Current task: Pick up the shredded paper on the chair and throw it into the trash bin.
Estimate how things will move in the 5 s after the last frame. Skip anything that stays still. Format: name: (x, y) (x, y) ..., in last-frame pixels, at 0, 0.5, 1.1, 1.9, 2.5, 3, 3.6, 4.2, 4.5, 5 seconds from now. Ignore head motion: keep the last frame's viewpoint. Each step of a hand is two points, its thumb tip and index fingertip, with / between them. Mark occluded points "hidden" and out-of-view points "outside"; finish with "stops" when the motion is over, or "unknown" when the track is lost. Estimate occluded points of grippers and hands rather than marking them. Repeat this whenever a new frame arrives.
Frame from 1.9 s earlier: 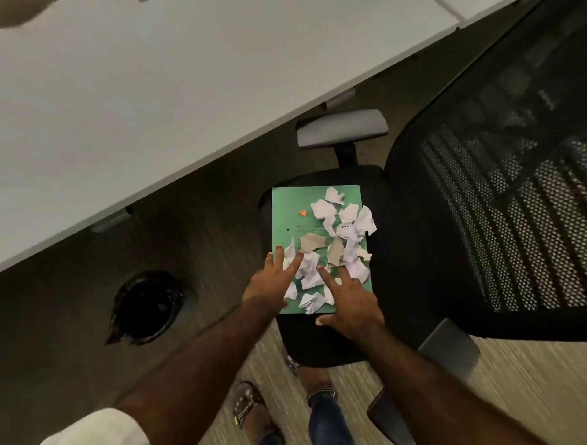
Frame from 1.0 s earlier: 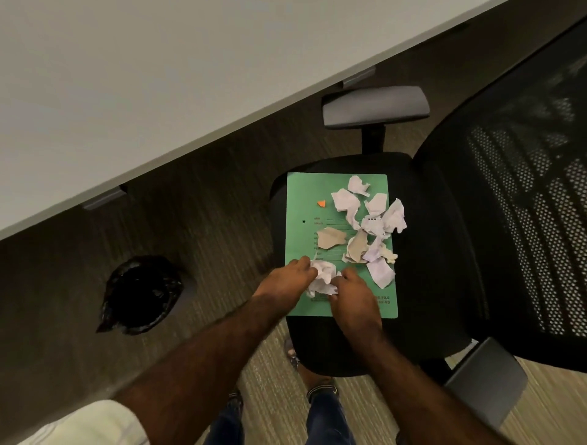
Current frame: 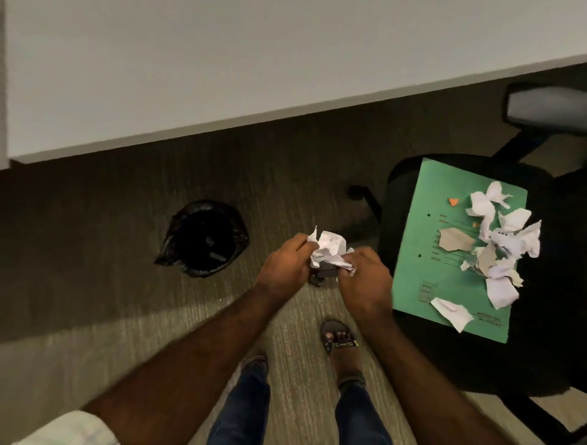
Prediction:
bunch of white paper scraps: (328, 250) (239, 243) (207, 236) (211, 248) stops
bunch of white and beige paper scraps: (487, 263) (487, 263) (487, 263) (487, 263) (487, 263) (487, 263) (487, 263) (488, 267) (477, 271) (461, 279)
left hand: (311, 260)/(316, 249) (207, 260)/(212, 247) (187, 245)/(179, 245) (215, 263)/(210, 250) (325, 267)/(323, 249) (398, 290)/(398, 269) (440, 290)/(434, 266) (475, 283)/(501, 247) (460, 275)/(483, 260) (454, 273)/(462, 263)
right hand: (343, 267)/(340, 261) (237, 254)/(237, 250) (187, 239)/(191, 231) (235, 266)/(236, 246) (349, 277)/(357, 250) (439, 309)/(449, 284) (463, 316)/(459, 305) (508, 294)/(500, 290) (495, 295)/(485, 294) (480, 291)/(470, 287)

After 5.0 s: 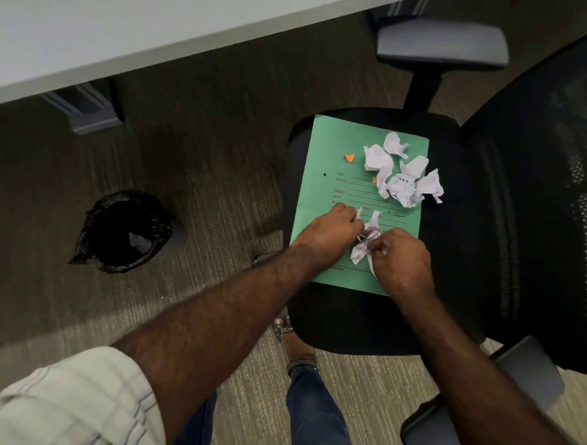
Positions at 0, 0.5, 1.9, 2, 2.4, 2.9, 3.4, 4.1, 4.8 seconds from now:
bunch of white and beige paper scraps: (366, 239) (320, 225) (135, 226) (137, 226) (142, 232) (149, 240) stops
left hand: (349, 231)/(358, 220) (287, 226)/(291, 212) (72, 248)/(76, 233) (75, 248)/(77, 233) (88, 253)/(88, 236) (61, 240)/(53, 224) (52, 232)/(52, 218) (96, 218)/(85, 200) (108, 213)/(104, 207)
right hand: (378, 247)/(370, 245) (318, 232)/(314, 228) (94, 233)/(95, 232) (89, 232)/(97, 228) (90, 236)/(95, 227) (66, 243)/(76, 212) (62, 239)/(72, 198) (75, 224)/(78, 184) (88, 215)/(84, 175)

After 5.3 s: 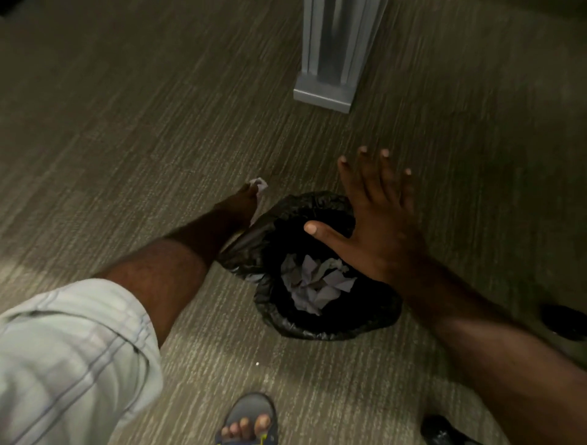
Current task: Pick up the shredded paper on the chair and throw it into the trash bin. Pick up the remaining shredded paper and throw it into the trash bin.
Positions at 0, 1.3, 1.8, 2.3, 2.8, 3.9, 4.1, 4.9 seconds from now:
single white paper scrap: (259, 185) (321, 264) hidden hidden hidden hidden hidden hidden
left hand: (261, 200)/(264, 187) (294, 325)/(327, 269) (320, 341)/(351, 278) (517, 407)/(521, 305) outside unknown
right hand: (310, 224)/(347, 157) (360, 366)/(386, 250) (412, 413)/(454, 273) outside unknown

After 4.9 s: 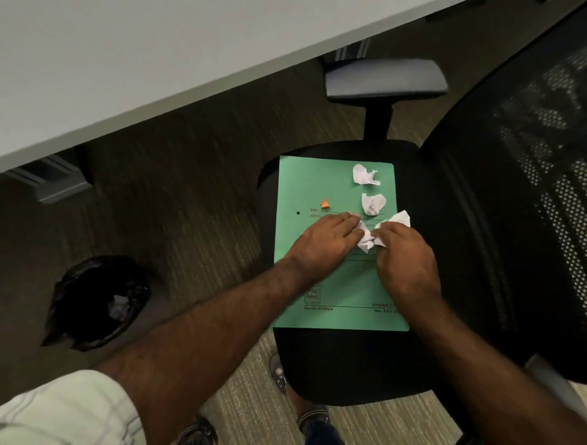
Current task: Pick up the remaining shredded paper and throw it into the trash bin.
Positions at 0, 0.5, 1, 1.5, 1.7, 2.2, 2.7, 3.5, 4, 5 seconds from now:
bunch of crumpled white paper scraps: (378, 233) (317, 246) (174, 285) (100, 305) (93, 305) (97, 304) (113, 296) stops
pair of white paper scraps: (370, 189) (370, 189) (370, 189) (370, 189) (370, 189) (370, 189) (370, 189) (370, 189) (370, 189) (367, 210)
left hand: (337, 248)/(355, 227) (280, 265)/(285, 244) (122, 313)/(126, 298) (41, 346)/(43, 328) (32, 334)/(40, 323) (36, 324)/(33, 312) (35, 322)/(31, 310) (171, 242)/(173, 233) (306, 231)/(292, 210) (335, 251)/(351, 245)
right hand: (389, 252)/(378, 235) (320, 269)/(313, 251) (163, 313)/(146, 300) (69, 330)/(49, 323) (58, 330)/(41, 323) (41, 320)/(31, 305) (56, 308)/(35, 289) (237, 220)/(238, 200) (368, 200)/(362, 173) (372, 227)/(360, 195)

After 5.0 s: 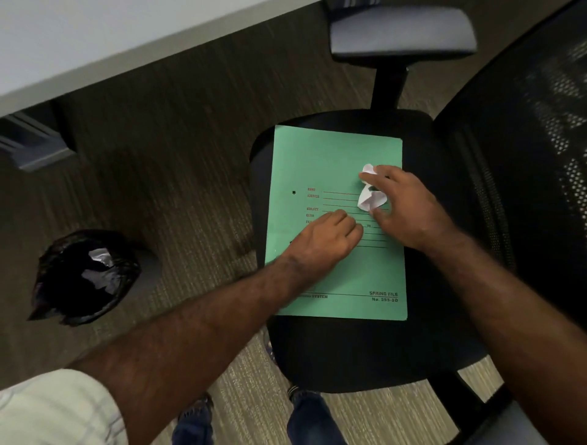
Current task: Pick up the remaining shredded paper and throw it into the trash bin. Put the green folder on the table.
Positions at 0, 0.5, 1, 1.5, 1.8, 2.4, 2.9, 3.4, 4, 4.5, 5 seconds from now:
pair of white paper scraps: (371, 190) (378, 210) (381, 203) (292, 196) (185, 212) (31, 272) (38, 283) hidden hidden hidden hidden
small orange scraps: hidden hidden (261, 212) (197, 221) (140, 233) (35, 282) hidden hidden hidden hidden hidden
left hand: (334, 236)/(351, 230) (296, 216)/(301, 210) (265, 214)/(254, 206) (195, 229)/(181, 222) (134, 240)/(116, 237) (21, 288)/(6, 286) (8, 299)/(12, 284) (34, 301)/(20, 276) (117, 264)/(106, 225) (260, 244)/(253, 205) (291, 256)/(273, 218)
right hand: (375, 210)/(364, 174) (386, 214)/(378, 201) (374, 214)/(375, 204) (286, 205)/(285, 199) (179, 224)/(178, 216) (31, 285)/(28, 274) (27, 290)/(30, 272) (18, 300)/(31, 269) (154, 250)/(159, 213) (323, 225)/(338, 192) (370, 249)/(393, 217)

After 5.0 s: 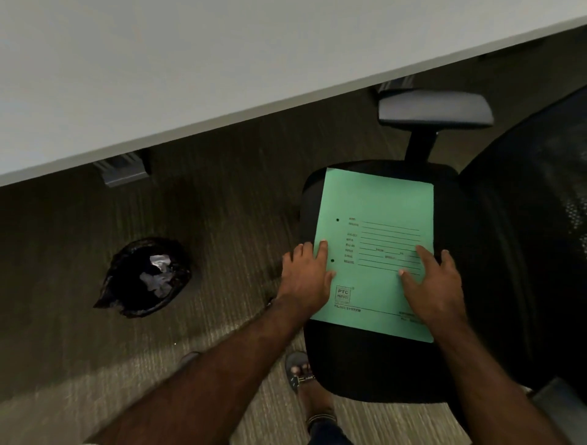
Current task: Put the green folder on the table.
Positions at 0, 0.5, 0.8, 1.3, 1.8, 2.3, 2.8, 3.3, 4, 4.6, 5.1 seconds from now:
green folder: (376, 250) (361, 254) (335, 256) (281, 245) (219, 190) (148, 74) outside outside outside outside outside
left hand: (333, 271)/(321, 238) (308, 274)/(305, 237) (271, 276)/(265, 237) (178, 274)/(168, 223) (53, 216)/(37, 151) outside outside outside outside outside outside
right hand: (402, 273)/(423, 248) (379, 279)/(402, 257) (344, 285)/(371, 258) (274, 274)/(310, 236) (188, 208)/(232, 156) (86, 50)/outside outside outside outside outside outside

